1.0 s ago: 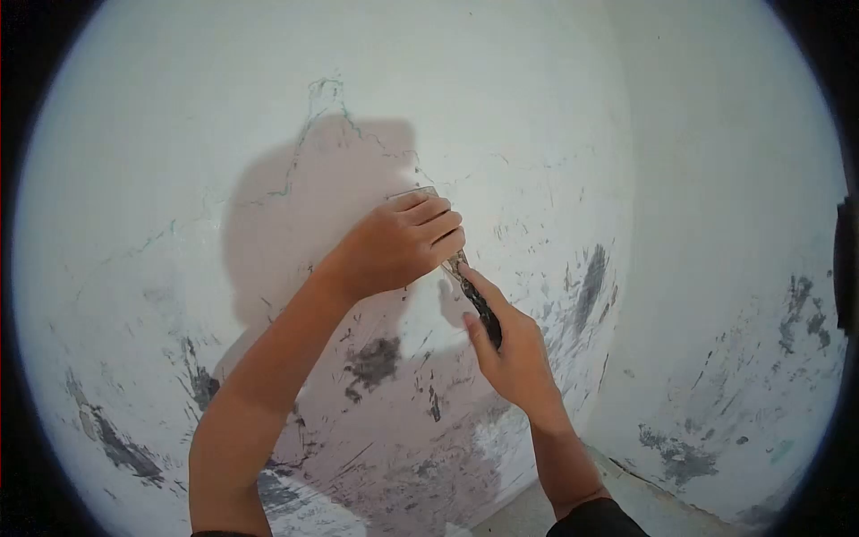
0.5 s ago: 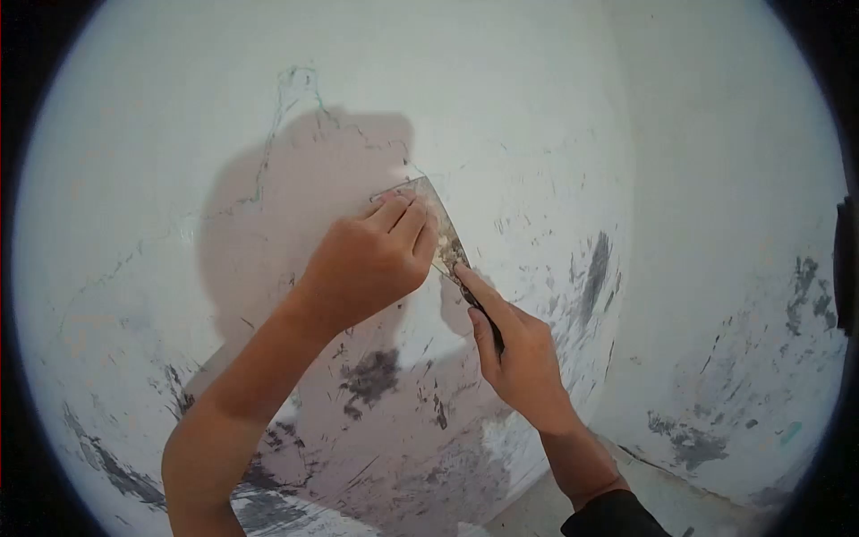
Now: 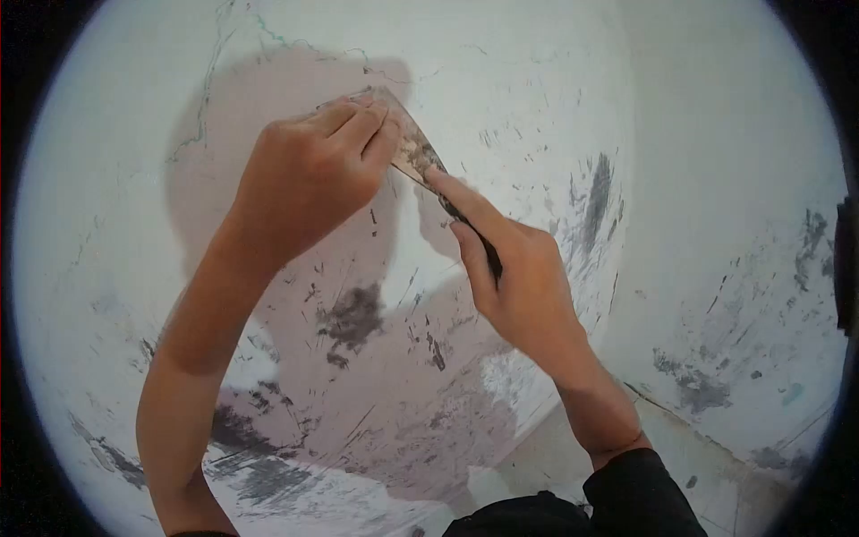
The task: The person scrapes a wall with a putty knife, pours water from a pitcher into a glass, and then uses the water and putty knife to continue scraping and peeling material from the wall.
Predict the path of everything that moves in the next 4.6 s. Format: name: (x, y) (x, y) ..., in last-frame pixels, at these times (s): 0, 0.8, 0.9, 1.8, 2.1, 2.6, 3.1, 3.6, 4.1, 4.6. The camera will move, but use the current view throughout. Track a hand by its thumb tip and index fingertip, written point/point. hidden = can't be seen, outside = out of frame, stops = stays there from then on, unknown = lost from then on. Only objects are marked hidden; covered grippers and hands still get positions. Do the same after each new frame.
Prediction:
metal putty knife with black handle: (420, 161) (402, 144) (401, 142) (413, 141) (395, 126) (395, 112) (408, 136) (409, 119) (425, 141) (417, 139)
left hand: (357, 133)/(378, 111) (341, 131)/(364, 107) (343, 123)/(364, 100) (350, 124)/(374, 104) (346, 114)/(370, 92) (344, 106)/(364, 83) (358, 122)/(376, 102) (354, 114)/(369, 93) (371, 130)/(388, 106) (363, 123)/(377, 108)
right hand: (459, 223)/(436, 168) (448, 218)/(422, 156) (445, 212)/(420, 150) (462, 207)/(437, 144) (448, 204)/(420, 141) (441, 182)/(411, 121) (454, 210)/(431, 143) (450, 202)/(432, 131) (463, 212)/(446, 148) (456, 215)/(433, 153)

